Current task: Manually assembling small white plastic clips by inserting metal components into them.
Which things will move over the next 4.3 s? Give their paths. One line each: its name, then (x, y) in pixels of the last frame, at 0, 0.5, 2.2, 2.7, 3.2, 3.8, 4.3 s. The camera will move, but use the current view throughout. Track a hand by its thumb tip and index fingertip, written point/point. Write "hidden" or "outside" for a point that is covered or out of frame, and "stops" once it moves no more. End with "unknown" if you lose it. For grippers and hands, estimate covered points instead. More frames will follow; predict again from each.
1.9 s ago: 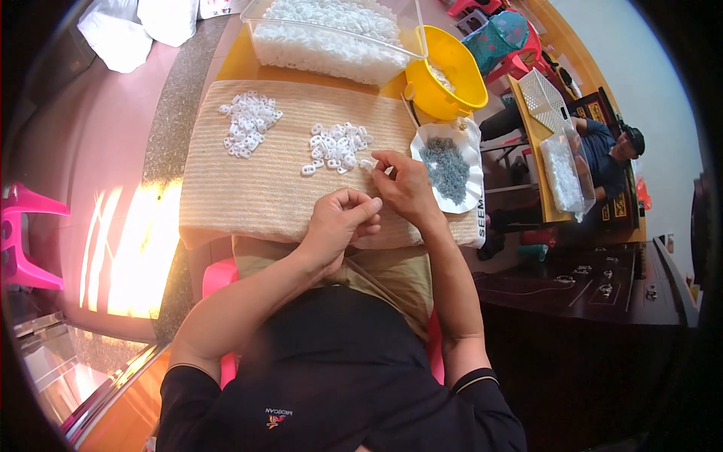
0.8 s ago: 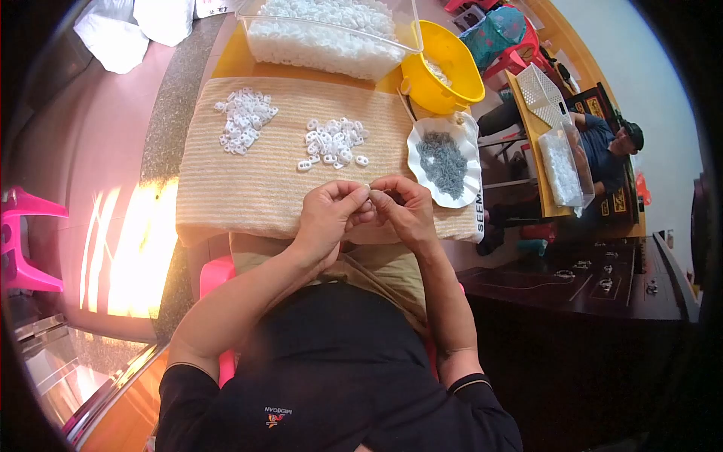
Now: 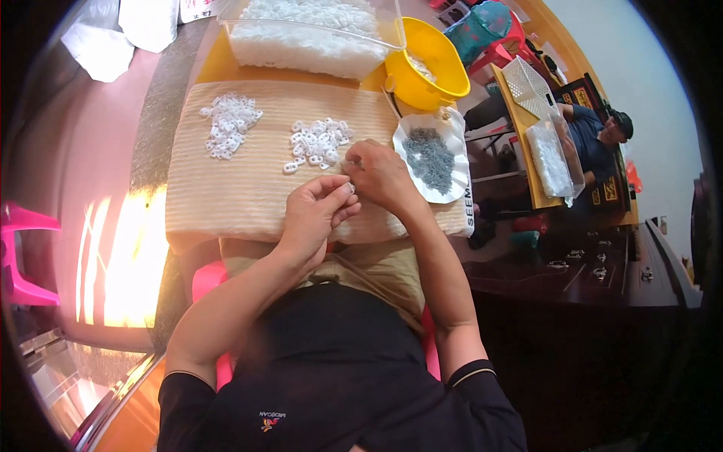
small white plastic clip insert: (351, 188) (353, 188) hidden (371, 207) (383, 216) stops
small metal spring: hidden hidden hidden (409, 197) (385, 208) (386, 220) (385, 217)
right hand: (352, 163)/(355, 159) (368, 165)/(369, 154) (416, 193)/(418, 189) (410, 198)/(413, 195) (385, 220)/(389, 213) (386, 231)/(389, 224) (390, 223)/(387, 222)

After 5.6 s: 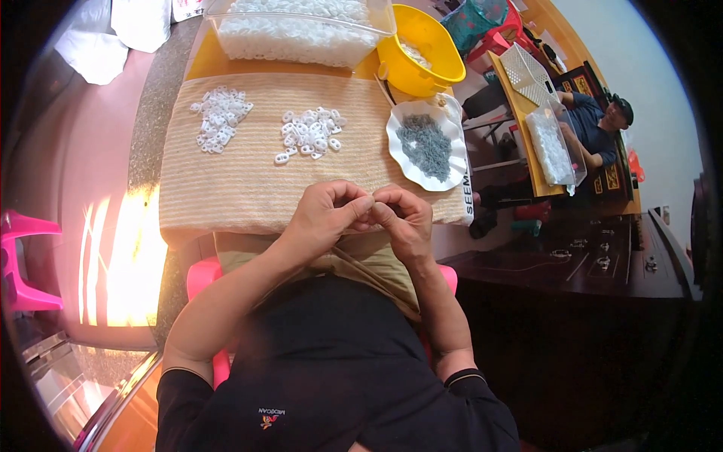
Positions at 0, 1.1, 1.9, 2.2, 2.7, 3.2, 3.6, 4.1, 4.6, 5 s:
small white plastic clip insert: (372, 198) (367, 203) (366, 214) (364, 214) (366, 203) stops
left hand: (370, 198)/(372, 205) (366, 199)/(364, 207) (364, 198)/(364, 208) (363, 195)/(364, 208) (364, 196)/(367, 205) (359, 197)/(361, 193) (360, 200)/(363, 195) (361, 201)/(364, 196) stops

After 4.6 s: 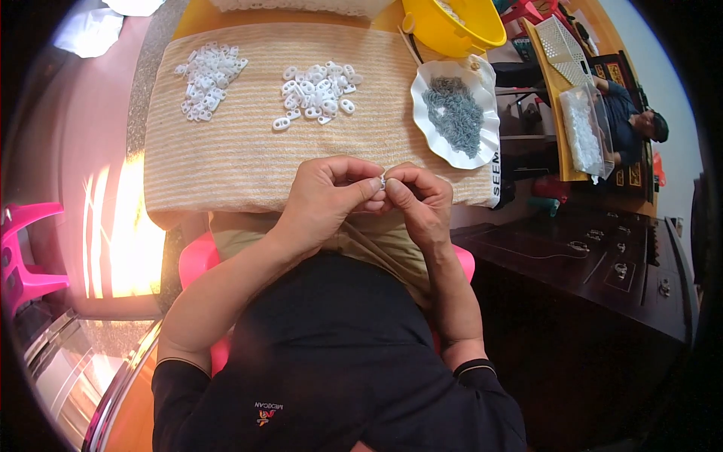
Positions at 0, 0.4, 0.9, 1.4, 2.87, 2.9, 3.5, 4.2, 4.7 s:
small white plastic clip insert: (382, 183) (381, 184) (383, 178) (362, 145) (349, 134) (350, 134) (357, 148) (358, 154) (359, 156)
white oval plastic clip housing: (347, 106) (347, 106) (347, 106) (347, 106) (378, 138) (378, 138) (373, 146) stops
left hand: (377, 181)/(381, 173) (378, 185)/(381, 178) (377, 179)/(383, 173) (354, 148)/(357, 136) (341, 136)/(341, 129) (342, 137)/(342, 130) (348, 146)/(349, 140) (351, 152)/(352, 148) (352, 155)/(354, 150)
right hand: (392, 183)/(385, 182) (390, 184)/(382, 187) (395, 179)/(385, 179) (369, 125)/(369, 113) (377, 143)/(374, 131) (377, 143)/(373, 131) (376, 155)/(371, 134) (379, 158)/(370, 137) (381, 160)/(371, 138)

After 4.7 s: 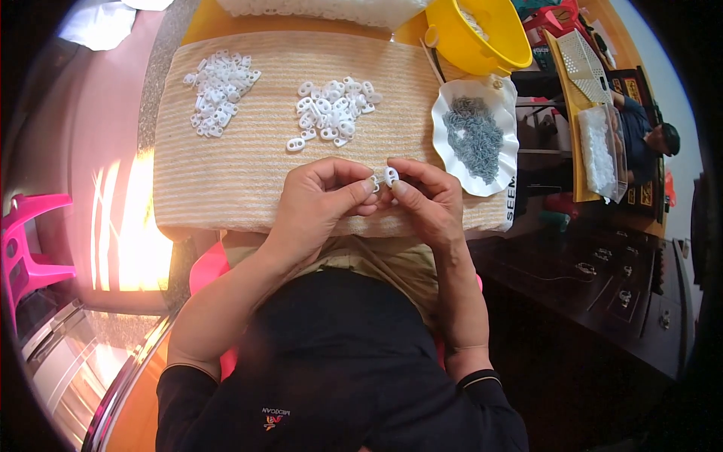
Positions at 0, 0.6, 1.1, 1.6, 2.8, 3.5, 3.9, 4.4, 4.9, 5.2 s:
white oval plastic clip housing: (391, 176) (387, 180) (385, 184) (387, 187) (393, 203) (462, 132) hidden hidden hidden hidden
left hand: (369, 183)/(370, 176) (371, 185)/(372, 178) (374, 187)/(376, 179) (376, 188)/(378, 181) (387, 198)/(372, 199) (387, 189)/(386, 191) (395, 197)/(389, 197) (391, 193)/(384, 193) stops
right hand: (398, 187)/(388, 162) (394, 190)/(386, 165) (391, 195)/(383, 170) (393, 198)/(385, 172) (394, 212)/(387, 187) (459, 129)/(458, 123) (494, 64)/(501, 54) outside unknown

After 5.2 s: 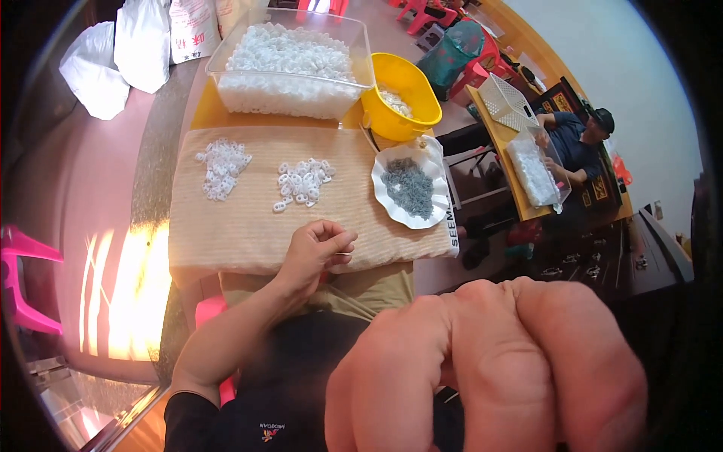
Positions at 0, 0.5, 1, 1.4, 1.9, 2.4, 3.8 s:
right hand: outside (391, 413)/(384, 447) (405, 394)/(404, 422) (445, 423)/(438, 434) (491, 411)/(521, 383) (335, 191)/(331, 179) (332, 188)/(332, 181)

